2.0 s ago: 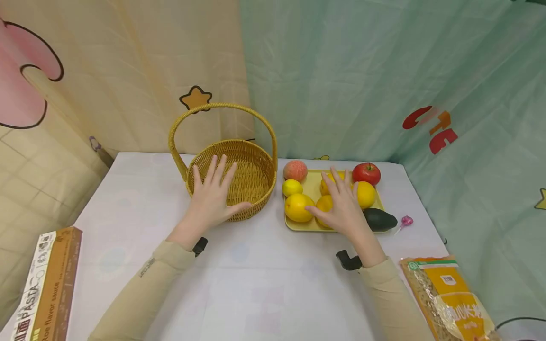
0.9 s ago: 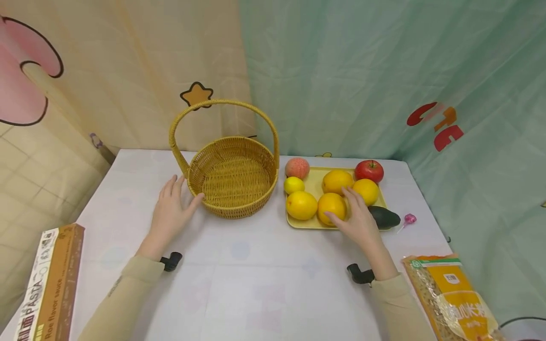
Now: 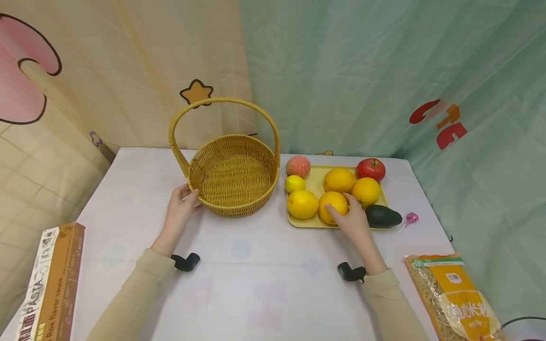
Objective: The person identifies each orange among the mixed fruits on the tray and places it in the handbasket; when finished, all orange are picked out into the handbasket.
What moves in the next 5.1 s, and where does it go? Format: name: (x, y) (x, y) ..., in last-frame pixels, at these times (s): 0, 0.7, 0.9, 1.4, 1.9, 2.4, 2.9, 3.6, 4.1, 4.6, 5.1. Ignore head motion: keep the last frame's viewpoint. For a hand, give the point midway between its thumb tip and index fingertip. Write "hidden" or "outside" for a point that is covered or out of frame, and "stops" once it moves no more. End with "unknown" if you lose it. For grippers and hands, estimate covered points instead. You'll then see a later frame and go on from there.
orange: (333, 207) (332, 202) (325, 186) (254, 165) (217, 177) (213, 179) (211, 165) stops
right hand: (336, 200) (338, 196) (330, 183) (258, 163) (216, 178) (211, 183) (229, 176) (297, 188) (299, 198) (299, 202) (305, 201)

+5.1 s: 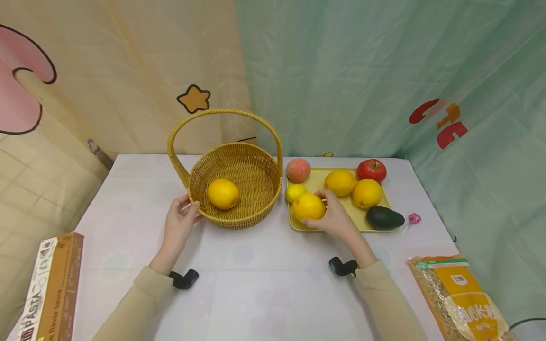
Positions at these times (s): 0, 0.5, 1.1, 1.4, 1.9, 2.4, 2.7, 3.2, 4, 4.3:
orange: (308, 208) (284, 191) (248, 196) (240, 202) (234, 205) (240, 204) stops
right hand: (308, 207) (284, 191) (247, 195) (237, 201) (230, 202) (240, 194) (268, 184) (345, 177) (376, 182) (373, 186)

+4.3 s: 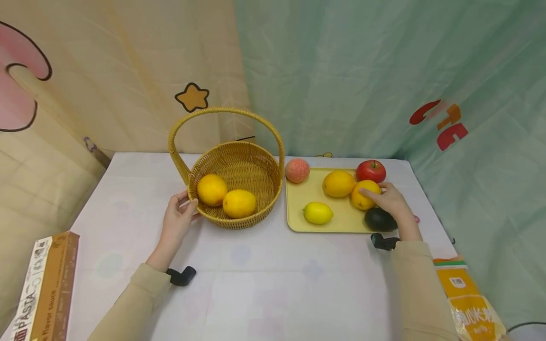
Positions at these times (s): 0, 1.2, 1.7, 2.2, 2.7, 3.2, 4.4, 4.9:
orange: (366, 195) (327, 180) (269, 181) (252, 172) (252, 176) (255, 174) (261, 175) (261, 175)
right hand: (372, 187) (331, 174) (267, 178) (248, 169) (249, 173) (250, 173) (341, 171) (334, 176)

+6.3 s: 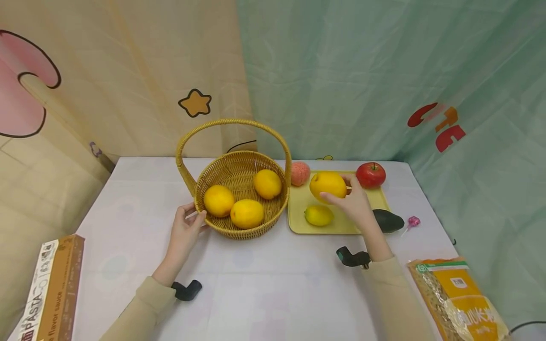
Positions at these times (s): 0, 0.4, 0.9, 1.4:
orange: (328, 187) (286, 192) (249, 182) (243, 183)
right hand: (331, 183) (286, 189) (248, 179) (242, 180)

